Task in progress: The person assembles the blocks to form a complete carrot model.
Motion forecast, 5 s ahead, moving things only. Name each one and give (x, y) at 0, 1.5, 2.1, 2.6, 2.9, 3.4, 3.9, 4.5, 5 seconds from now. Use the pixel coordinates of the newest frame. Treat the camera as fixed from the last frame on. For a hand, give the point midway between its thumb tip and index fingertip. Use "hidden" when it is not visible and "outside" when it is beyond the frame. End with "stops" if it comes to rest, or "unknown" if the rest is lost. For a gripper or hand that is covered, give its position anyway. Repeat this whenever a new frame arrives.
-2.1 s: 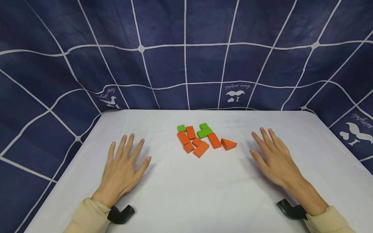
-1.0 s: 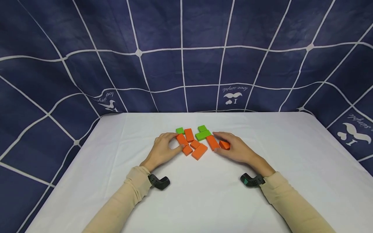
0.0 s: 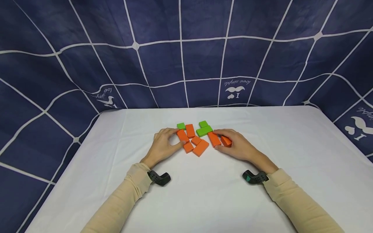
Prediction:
orange rectangular block: (182, 137) (189, 158) (190, 167) stops
orange rectangular block: (214, 139) (216, 139) (216, 137) (204, 160) (200, 166) stops
left hand: (179, 137) (185, 159) (187, 170) stops
right hand: (213, 141) (214, 140) (213, 138) (199, 163) (196, 171) (195, 172) (195, 172) (195, 173) (200, 152)

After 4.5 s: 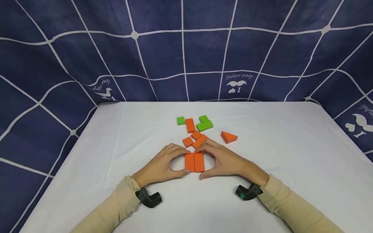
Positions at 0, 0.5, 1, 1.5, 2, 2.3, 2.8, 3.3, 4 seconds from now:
orange rectangular block: (200, 141) (199, 144) (204, 140) (209, 140) (211, 159) (210, 163) (208, 161) (207, 159) (201, 158)
right hand: (195, 168) (200, 147) (203, 148) (208, 143) (210, 160) (209, 166) (208, 163) (207, 160) (192, 140)

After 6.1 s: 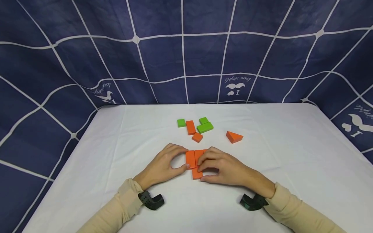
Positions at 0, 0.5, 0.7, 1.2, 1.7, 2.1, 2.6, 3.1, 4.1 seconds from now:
small orange square block: (198, 137) (198, 137) (198, 137) (198, 137) (197, 137) (197, 137) (201, 139) (208, 155) (207, 172)
right hand: (198, 179) (198, 178) (197, 179) (198, 154) (197, 139) (196, 139) (201, 141) (210, 158) (208, 178)

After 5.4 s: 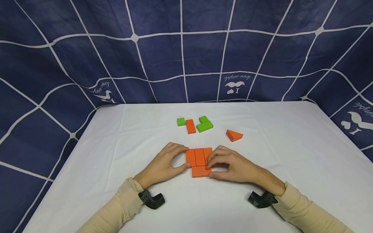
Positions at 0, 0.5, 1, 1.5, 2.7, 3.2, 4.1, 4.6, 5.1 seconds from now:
orange rectangular block: (191, 126) (191, 126) (191, 126) (191, 126) (200, 133) (203, 136) (204, 138) (202, 138) (205, 144)
right hand: (207, 175) (211, 166) (210, 151) (194, 139) (203, 138) (205, 139) (206, 140) (205, 140) (208, 145)

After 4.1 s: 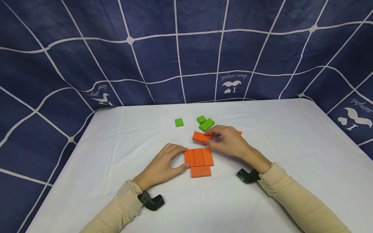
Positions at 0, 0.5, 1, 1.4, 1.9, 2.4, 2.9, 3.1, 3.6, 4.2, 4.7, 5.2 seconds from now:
orange rectangular block: (202, 138) (200, 138) (203, 144) (204, 149) (205, 156) (205, 158) (205, 159) (205, 160) (206, 163) (202, 176) (202, 182) (202, 182)
right hand: (205, 140) (203, 140) (206, 145) (209, 151) (209, 157) (209, 160) (209, 161) (209, 162) (209, 165) (204, 178) (205, 185) (205, 186)

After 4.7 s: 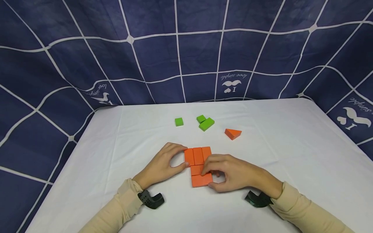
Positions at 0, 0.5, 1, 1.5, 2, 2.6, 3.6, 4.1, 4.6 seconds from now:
orange triangular block: (233, 134) (233, 134) (233, 134) (232, 133) (231, 137) (217, 151) (205, 193) (204, 190) (203, 190)
right hand: (205, 184) (205, 185) (207, 159) (230, 136) (233, 138) (219, 153) (202, 194) stops

